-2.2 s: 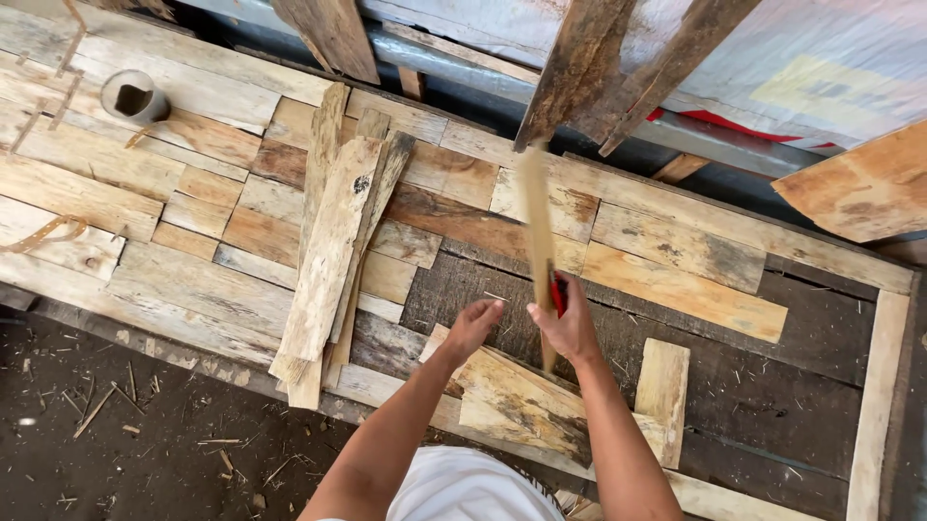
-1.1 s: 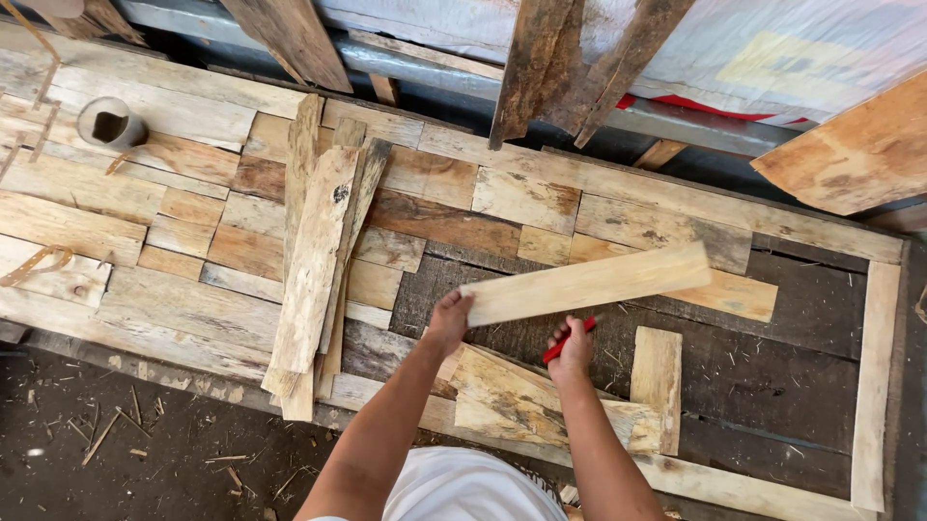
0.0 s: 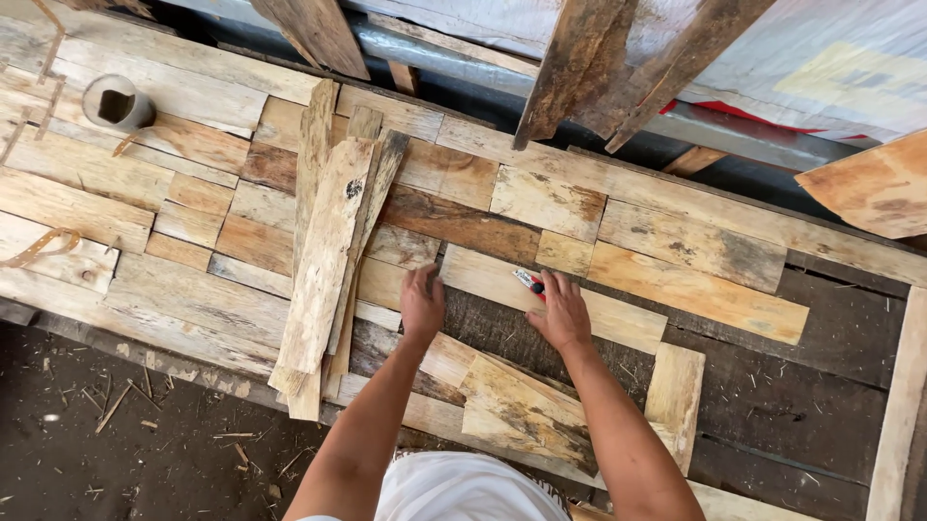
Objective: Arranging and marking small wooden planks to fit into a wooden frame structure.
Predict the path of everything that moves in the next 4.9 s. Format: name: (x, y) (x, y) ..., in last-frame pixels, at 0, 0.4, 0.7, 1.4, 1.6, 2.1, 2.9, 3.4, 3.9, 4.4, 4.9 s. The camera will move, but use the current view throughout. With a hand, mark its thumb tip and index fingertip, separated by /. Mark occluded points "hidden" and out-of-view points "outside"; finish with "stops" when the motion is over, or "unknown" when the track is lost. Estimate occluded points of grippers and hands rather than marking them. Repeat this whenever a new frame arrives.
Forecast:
red utility knife: (530, 281) (530, 282) (530, 282) (525, 279) (525, 278) (525, 277) (521, 276) (553, 288) stops
left hand: (435, 277)/(430, 267) (454, 298)/(450, 281) (455, 299)/(451, 280) (457, 308)/(455, 287) (458, 308)/(455, 286) (458, 308)/(455, 284) (458, 308)/(454, 282) (488, 311)/(486, 280) stops
right hand: (528, 317)/(546, 270) (527, 315)/(547, 267) (527, 313)/(546, 269) (527, 309)/(541, 265) (526, 307)/(539, 264) (524, 307)/(538, 264) (522, 306)/(534, 263) (543, 316)/(562, 281) stops

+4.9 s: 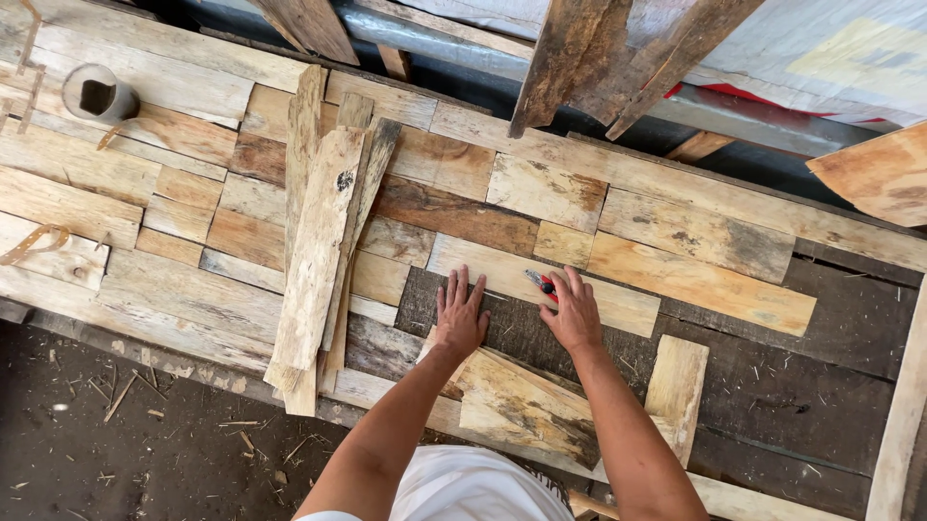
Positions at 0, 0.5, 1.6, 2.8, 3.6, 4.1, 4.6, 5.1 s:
red utility knife: (543, 284) (542, 285) (541, 287) (532, 281) (526, 280) stops
left hand: (485, 312)/(480, 272) (484, 313)/(480, 272) (502, 298)/(510, 265) stops
right hand: (540, 307)/(555, 273) (540, 308)/(555, 274) (543, 307)/(552, 274) (525, 302)/(547, 271) (516, 300)/(545, 270) (515, 301)/(543, 269) stops

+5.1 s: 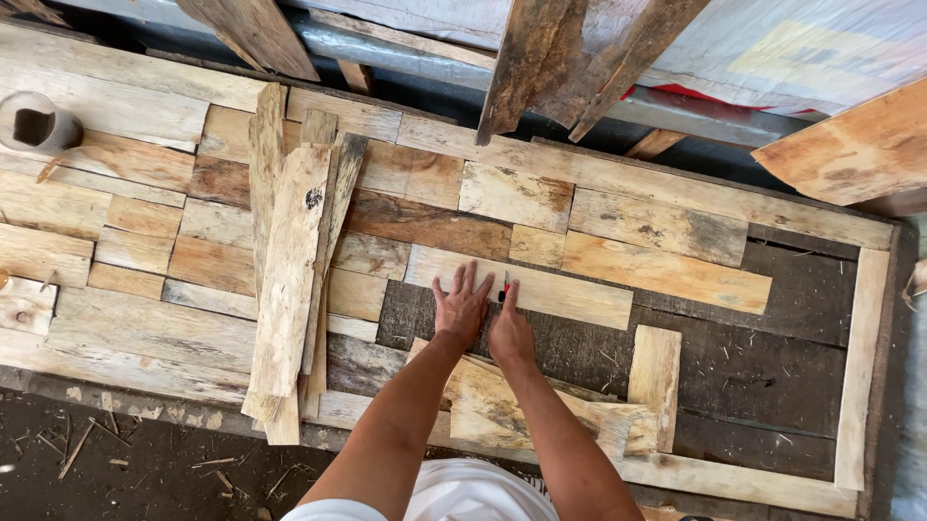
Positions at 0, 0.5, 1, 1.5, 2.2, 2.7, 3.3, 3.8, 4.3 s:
red utility knife: (504, 292) (503, 303) (507, 324) (510, 291) (509, 288) (507, 291) (503, 329) (509, 293) (509, 289)
right hand: (495, 314)/(522, 281) (495, 326)/(521, 291) (498, 347)/(526, 315) (504, 309)/(527, 277) (501, 307)/(525, 276) (497, 308)/(525, 278) (494, 350)/(517, 317) (502, 307)/(526, 279) (502, 301)/(525, 276)

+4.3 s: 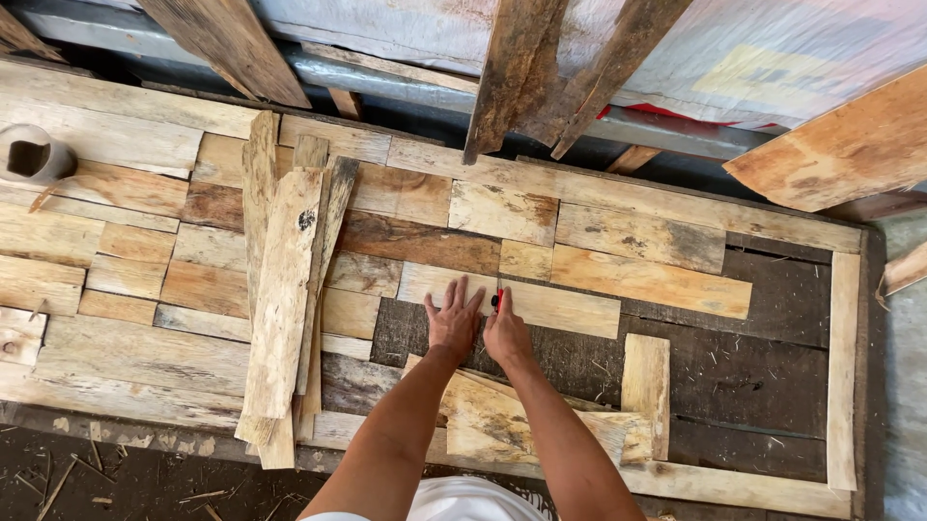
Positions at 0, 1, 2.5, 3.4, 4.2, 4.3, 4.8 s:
red utility knife: (498, 300) (495, 339) (498, 296) (493, 318) (530, 291) (555, 285) (612, 306)
right hand: (492, 312)/(514, 286) (489, 359)/(509, 327) (492, 311)/(511, 285) (487, 339)/(509, 308) (519, 301)/(533, 299) (543, 296)/(552, 299) (596, 311)/(610, 318)

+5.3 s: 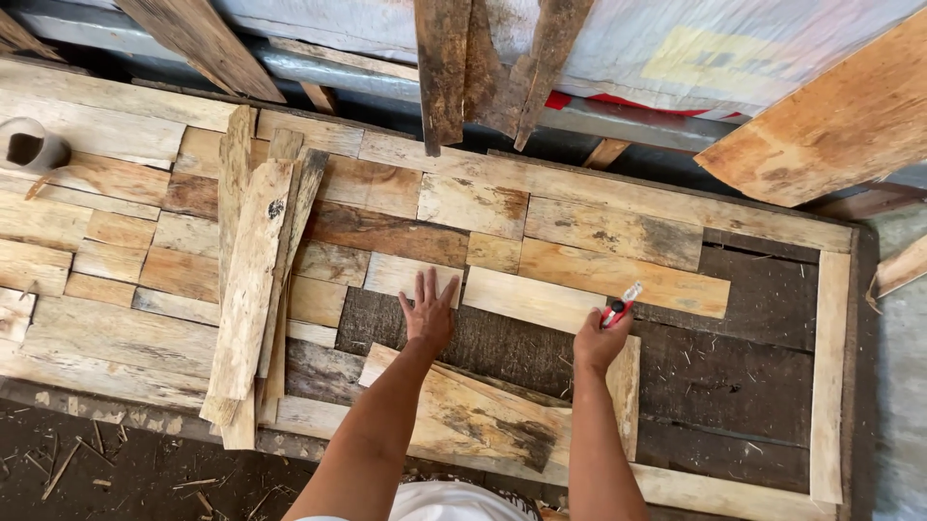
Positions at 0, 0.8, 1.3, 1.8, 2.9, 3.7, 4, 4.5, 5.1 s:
red utility knife: (618, 308) (607, 308) (602, 304) (603, 302) (600, 305) (582, 352) (541, 367) (545, 369) (570, 376)
left hand: (448, 309)/(455, 276) (472, 309)/(454, 275) (471, 306)/(461, 274) (470, 305)/(463, 275) (465, 307)/(462, 276) (474, 344)/(471, 317) (474, 360)/(475, 331) (452, 373)/(460, 351) (451, 387)/(453, 361)
right hand: (597, 307)/(613, 305) (588, 311)/(601, 308) (584, 309)/(595, 307) (586, 307)/(595, 306) (585, 310)/(594, 308) (569, 360)/(584, 358) (537, 383)/(557, 360) (534, 388)/(557, 362) (557, 389)/(572, 381)

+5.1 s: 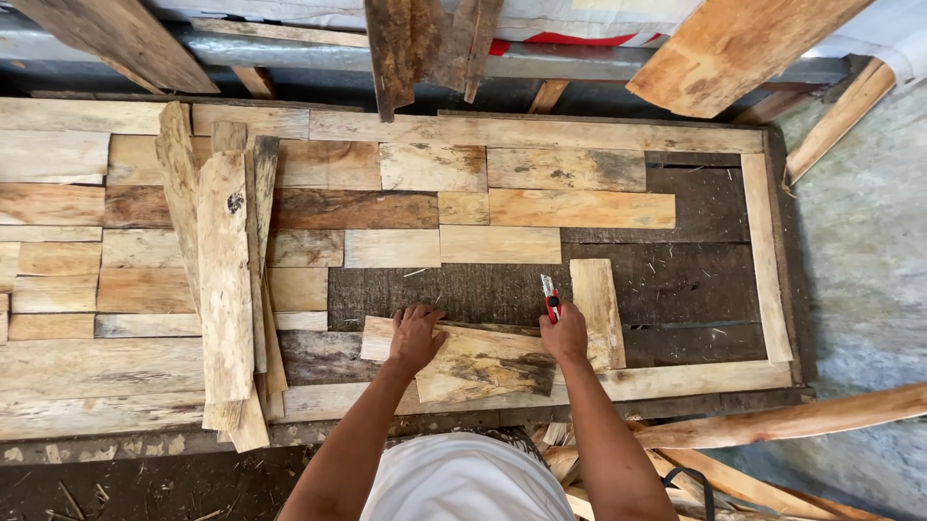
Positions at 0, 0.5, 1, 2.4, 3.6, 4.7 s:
red utility knife: (552, 301) (581, 314) (624, 307) (643, 296) (626, 296) (526, 156)
short yellowish wooden plank: (597, 311) (597, 311) (597, 311) (588, 302) (536, 261) (460, 132)
left hand: (446, 337)/(442, 313) (448, 332)/(446, 315) (507, 320)/(506, 306) (579, 297)/(579, 296) (542, 274)/(543, 283) (450, 151)/(451, 146)
right hand: (543, 315)/(554, 305) (569, 326)/(579, 325) (611, 320)/(623, 316) (627, 293)/(619, 292) (617, 280)/(606, 277) (514, 144)/(518, 142)

